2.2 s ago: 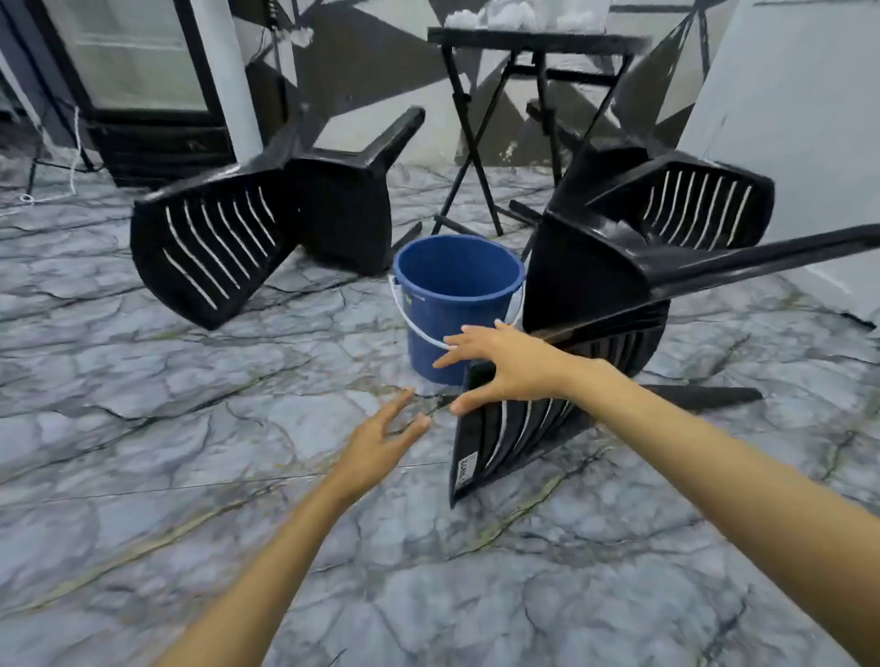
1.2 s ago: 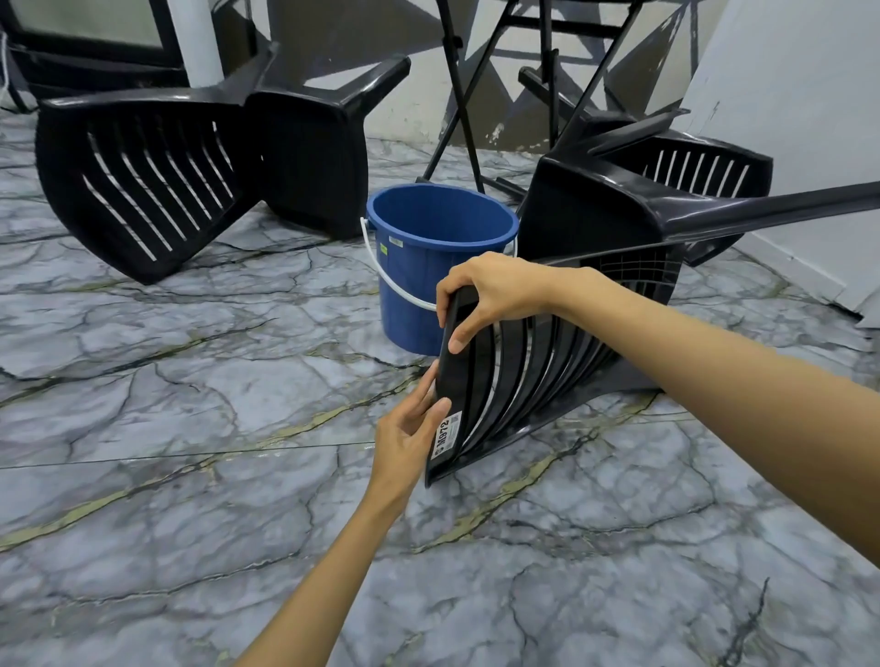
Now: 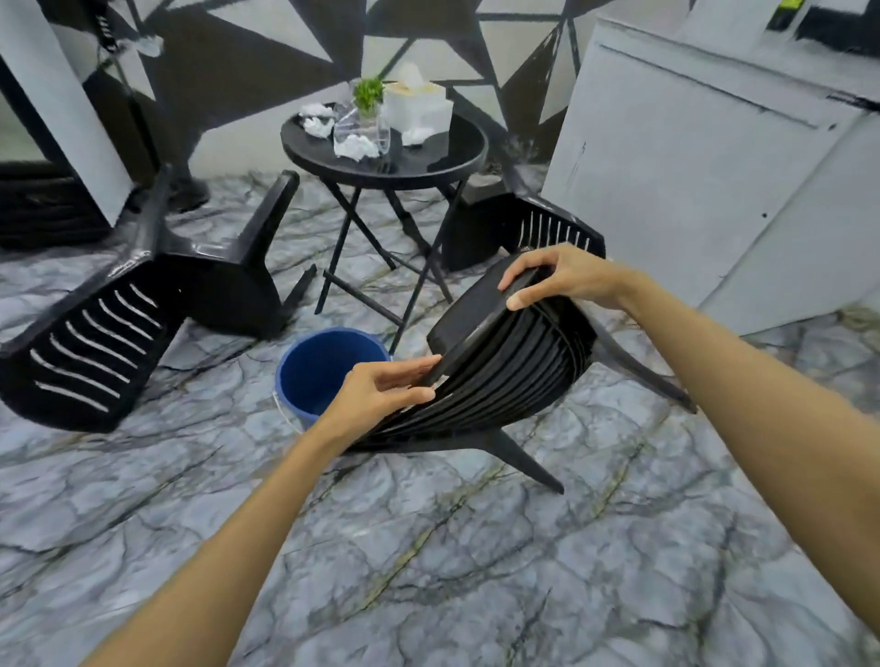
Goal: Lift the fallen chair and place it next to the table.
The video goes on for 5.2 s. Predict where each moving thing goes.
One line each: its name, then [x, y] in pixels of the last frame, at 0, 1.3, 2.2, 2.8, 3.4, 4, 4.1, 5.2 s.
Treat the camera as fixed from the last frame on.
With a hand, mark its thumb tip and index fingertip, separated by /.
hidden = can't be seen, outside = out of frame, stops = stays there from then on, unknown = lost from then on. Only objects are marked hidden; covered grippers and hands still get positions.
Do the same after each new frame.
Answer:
black plastic chair: [502, 364] [661, 301] [681, 317] [673, 322] [648, 335] [619, 347] [608, 350] [533, 361]
left hand: [435, 396]/[441, 360] [657, 273]/[660, 257] [789, 237]/[785, 225] [782, 240]/[765, 233] [770, 235]/[752, 229] [734, 268]/[730, 253] [730, 275]/[729, 258] [807, 179]/[778, 164]
right hand: [508, 305]/[501, 292] [879, 176]/[817, 179] outside outside outside outside/[876, 226] outside/[857, 226] [815, 194]/[781, 195]

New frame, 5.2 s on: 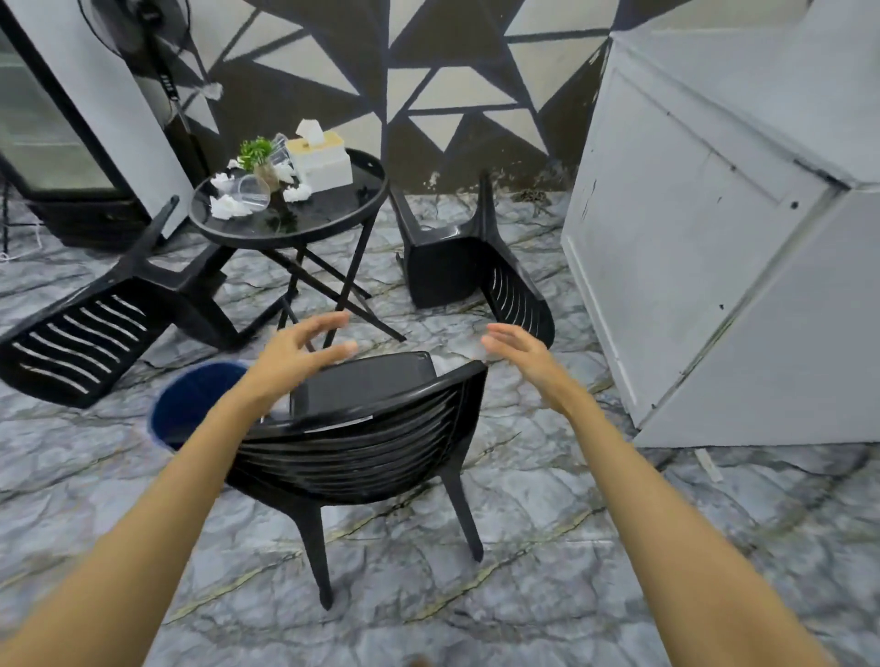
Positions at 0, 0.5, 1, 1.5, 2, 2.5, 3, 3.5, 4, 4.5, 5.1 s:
black plastic chair: [474, 268] [474, 268] [474, 268] [474, 268] [474, 268] [483, 275] [486, 277] [465, 262] [469, 208] [478, 181] [488, 149]
left hand: [357, 342]/[356, 313] [579, 305]/[560, 283] [599, 272]/[579, 265] [588, 267]/[562, 266] [556, 318]/[537, 313] [564, 324]/[545, 313] [560, 324]/[539, 316] [524, 314]/[505, 300] [506, 208]/[492, 203] [502, 205]/[488, 201] [507, 158]/[488, 169]
right hand: [481, 342]/[481, 330] [592, 319]/[600, 292] [609, 282]/[607, 263] [599, 276]/[575, 260] [553, 313]/[530, 302] [551, 316]/[537, 310] [551, 315]/[540, 310] [515, 294]/[505, 287] [499, 159]/[491, 155] [509, 111]/[498, 109] [516, 84]/[500, 85]

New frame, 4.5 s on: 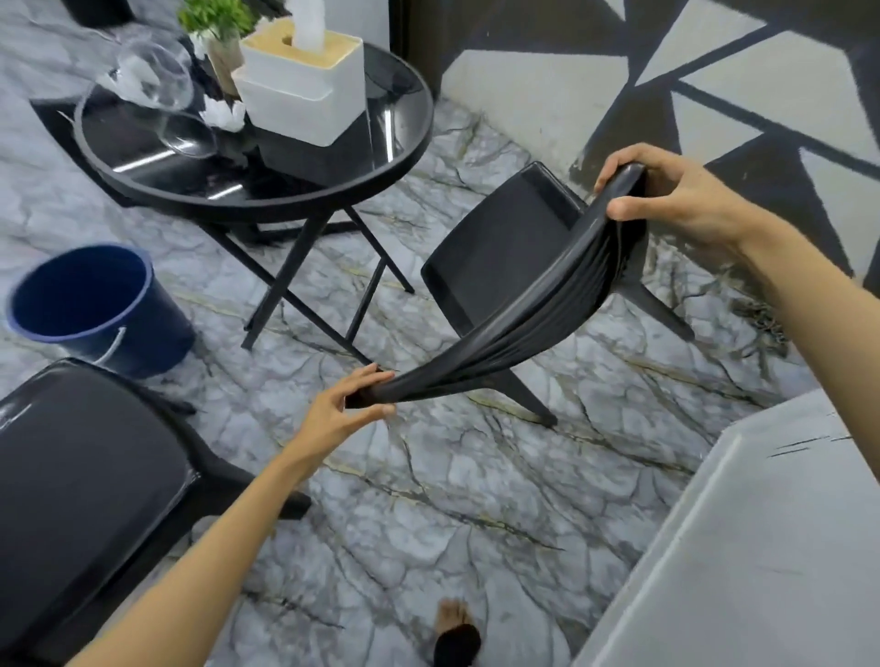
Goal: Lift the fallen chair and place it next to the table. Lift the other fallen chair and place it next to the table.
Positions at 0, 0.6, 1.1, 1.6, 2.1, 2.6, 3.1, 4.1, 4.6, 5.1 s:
black plastic chair: [529, 289] [591, 251] [652, 229] [684, 218] [707, 227] [702, 249] [695, 261] stops
left hand: [407, 413]/[402, 375] [512, 323]/[486, 303] [618, 149]/[578, 142] [658, 98]/[655, 73] [713, 115]/[695, 97] [724, 162]/[699, 147] [697, 146]/[663, 131] outside unknown
right hand: [603, 212]/[601, 183] [753, 138]/[720, 114] outside/[877, 70] outside outside outside outside outside unknown

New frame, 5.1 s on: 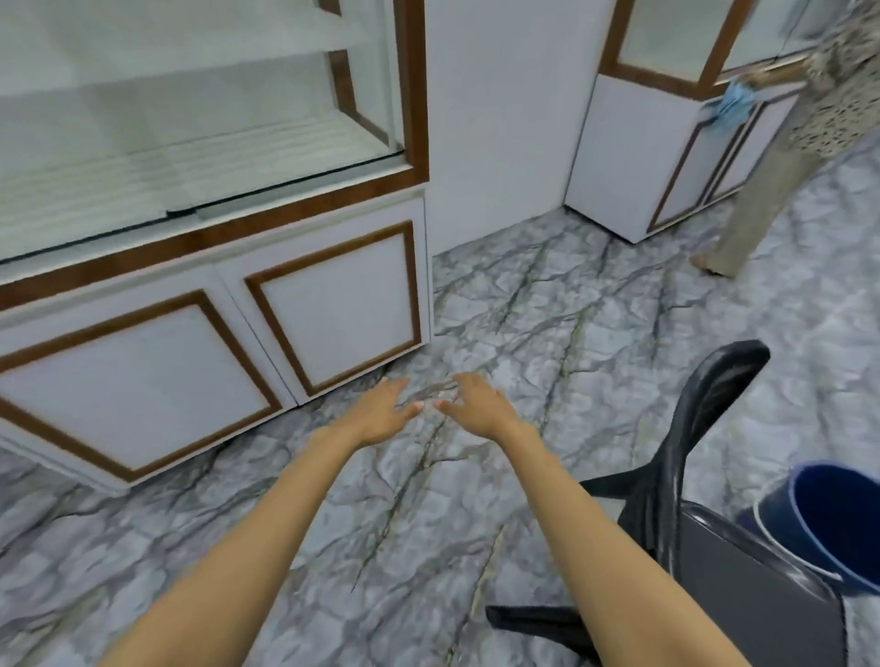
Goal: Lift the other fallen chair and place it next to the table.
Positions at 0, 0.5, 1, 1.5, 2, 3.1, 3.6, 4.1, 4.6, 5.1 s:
left hand: [426, 401]/[414, 375] [502, 273]/[504, 260] [641, 242]/[645, 236] [758, 218]/[770, 219] outside outside outside outside outside outside
right hand: [435, 399]/[453, 376] [517, 291]/[542, 286] [646, 252]/[672, 255] [763, 228]/[789, 239] outside outside outside outside outside outside

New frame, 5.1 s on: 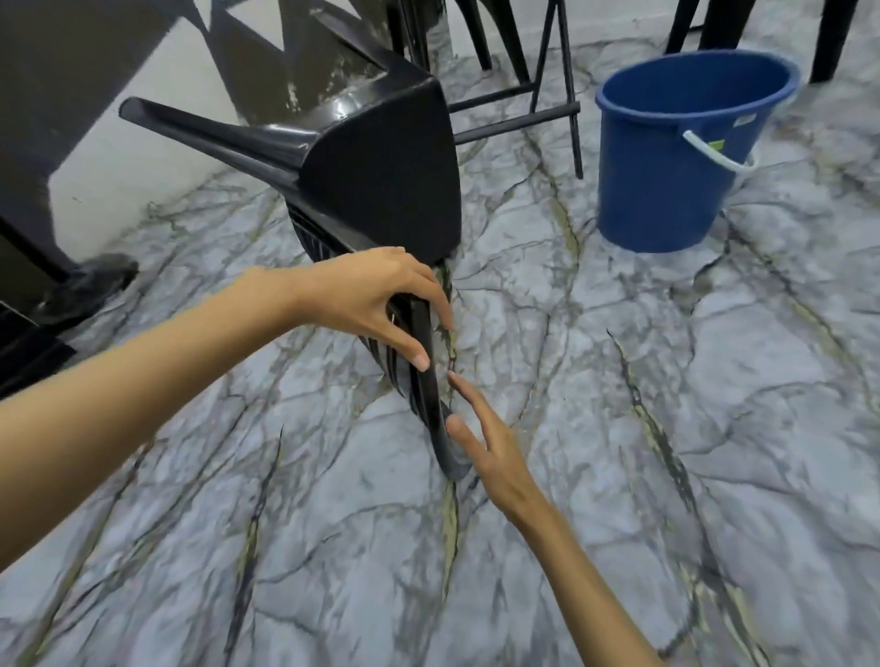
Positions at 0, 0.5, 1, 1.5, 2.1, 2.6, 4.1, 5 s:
black plastic chair: [364, 227] [370, 220] [344, 182] [275, 75] [210, 33] [160, 15] [155, 28] [214, 69]
left hand: [437, 362]/[456, 329] [433, 360]/[440, 331] [346, 159]/[364, 150] outside outside outside outside outside
right hand: [443, 411]/[443, 368] [419, 404]/[426, 372] [351, 243]/[377, 234] outside outside outside outside outside

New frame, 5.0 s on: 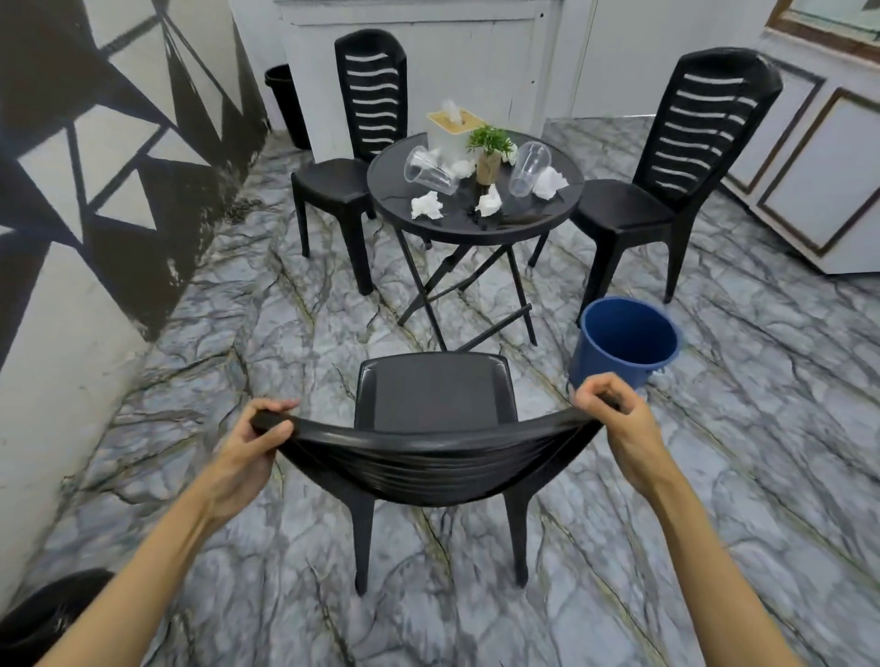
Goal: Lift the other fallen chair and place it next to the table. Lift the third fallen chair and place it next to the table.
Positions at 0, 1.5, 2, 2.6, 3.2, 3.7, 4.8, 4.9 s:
black plastic chair: [437, 447] [456, 353] [443, 274] [442, 290] [436, 321] [436, 354] [468, 385] [468, 385]
left hand: [288, 426]/[281, 419] [344, 261]/[348, 274] [317, 175]/[317, 187] [335, 209]/[329, 213] [321, 259]/[323, 261] [321, 301]/[322, 293] [804, 403]/[772, 355] [878, 430]/[838, 380]
right hand: [574, 401]/[578, 399] [590, 268]/[584, 287] [559, 170]/[557, 185] [550, 209]/[551, 220] [550, 264]/[548, 266] [550, 310]/[548, 302] [849, 424]/[847, 399] outside

